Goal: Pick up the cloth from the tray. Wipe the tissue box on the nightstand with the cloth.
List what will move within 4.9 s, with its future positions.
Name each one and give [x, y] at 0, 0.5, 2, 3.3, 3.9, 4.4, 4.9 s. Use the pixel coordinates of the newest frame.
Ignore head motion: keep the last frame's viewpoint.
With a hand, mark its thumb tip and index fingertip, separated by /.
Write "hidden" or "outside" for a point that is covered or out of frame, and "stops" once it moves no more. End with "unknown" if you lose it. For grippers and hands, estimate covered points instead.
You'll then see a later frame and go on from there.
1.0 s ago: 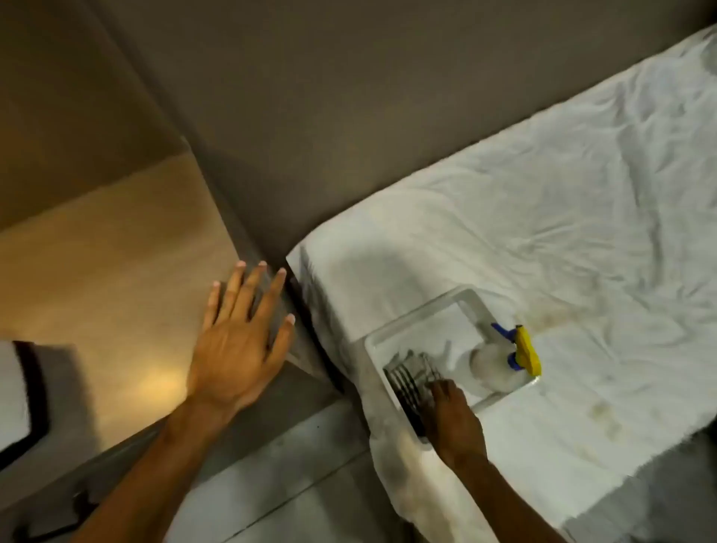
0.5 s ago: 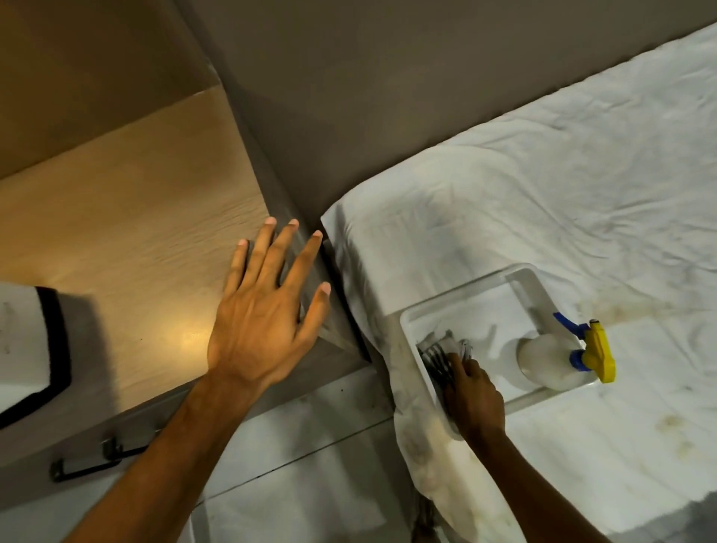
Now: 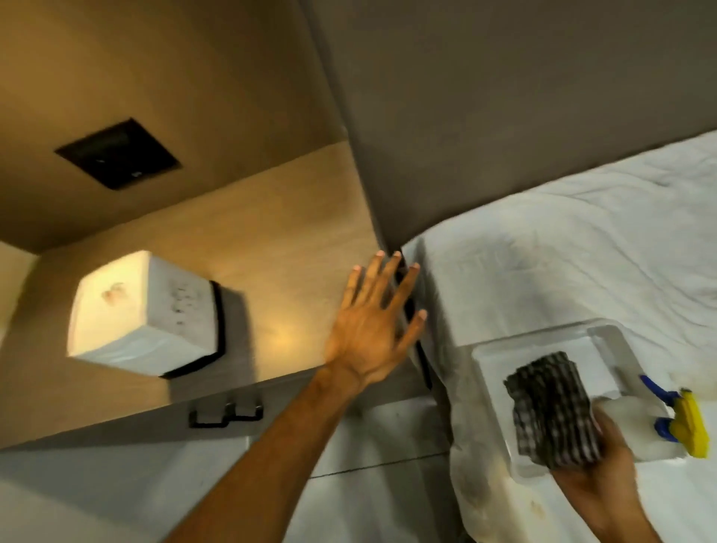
checkered cloth: [552, 411] [317, 386] [79, 275] [79, 271] [82, 295] [74, 282] [83, 272]
left hand: [420, 311]/[411, 267] [117, 308]/[79, 257] [89, 322]/[57, 288] [142, 335]/[73, 290] [124, 329]/[58, 290] [121, 327]/[59, 290] [86, 329]/[68, 287]
right hand: [606, 413]/[570, 390] [325, 374]/[304, 350] [123, 314]/[70, 253] [118, 312]/[70, 249] [135, 349]/[69, 286] [119, 333]/[57, 271] [121, 314]/[81, 250]

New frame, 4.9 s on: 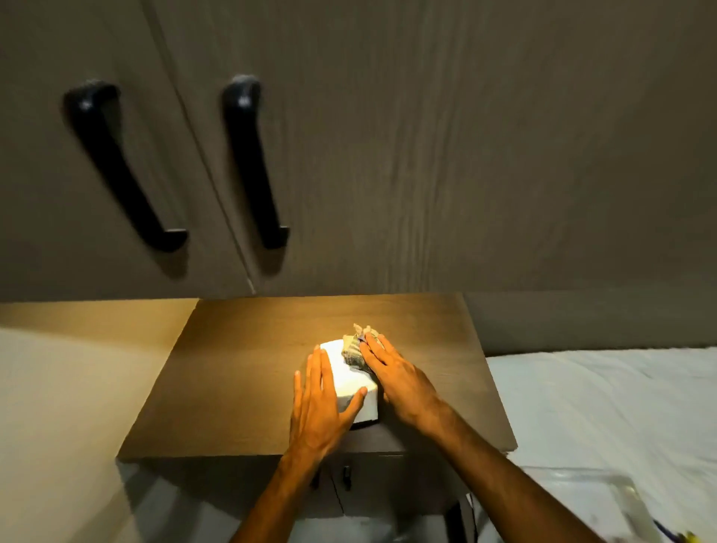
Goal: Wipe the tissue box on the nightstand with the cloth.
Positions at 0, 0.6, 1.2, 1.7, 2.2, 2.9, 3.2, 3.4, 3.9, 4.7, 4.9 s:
checkered cloth: [360, 348] [413, 418] [393, 376] [392, 378] [390, 373] [391, 375] [387, 358] [390, 383] [387, 375] [529, 473] [610, 529]
left hand: [365, 385]/[323, 350] [371, 361]/[353, 333] [370, 360]/[353, 334] [369, 359]/[353, 331] [370, 360]/[353, 333] [370, 362]/[354, 333] [372, 362]/[355, 334] [369, 364]/[354, 334] [370, 365]/[356, 335] [489, 406]/[477, 370] [525, 413]/[506, 379]
right hand: [375, 380]/[364, 335] [417, 418]/[422, 408] [386, 382]/[389, 369] [382, 389]/[385, 372] [383, 387]/[384, 370] [386, 385]/[385, 372] [382, 370]/[382, 359] [379, 394]/[382, 380] [381, 388]/[383, 374] [537, 469]/[537, 458] [614, 526]/[611, 512]

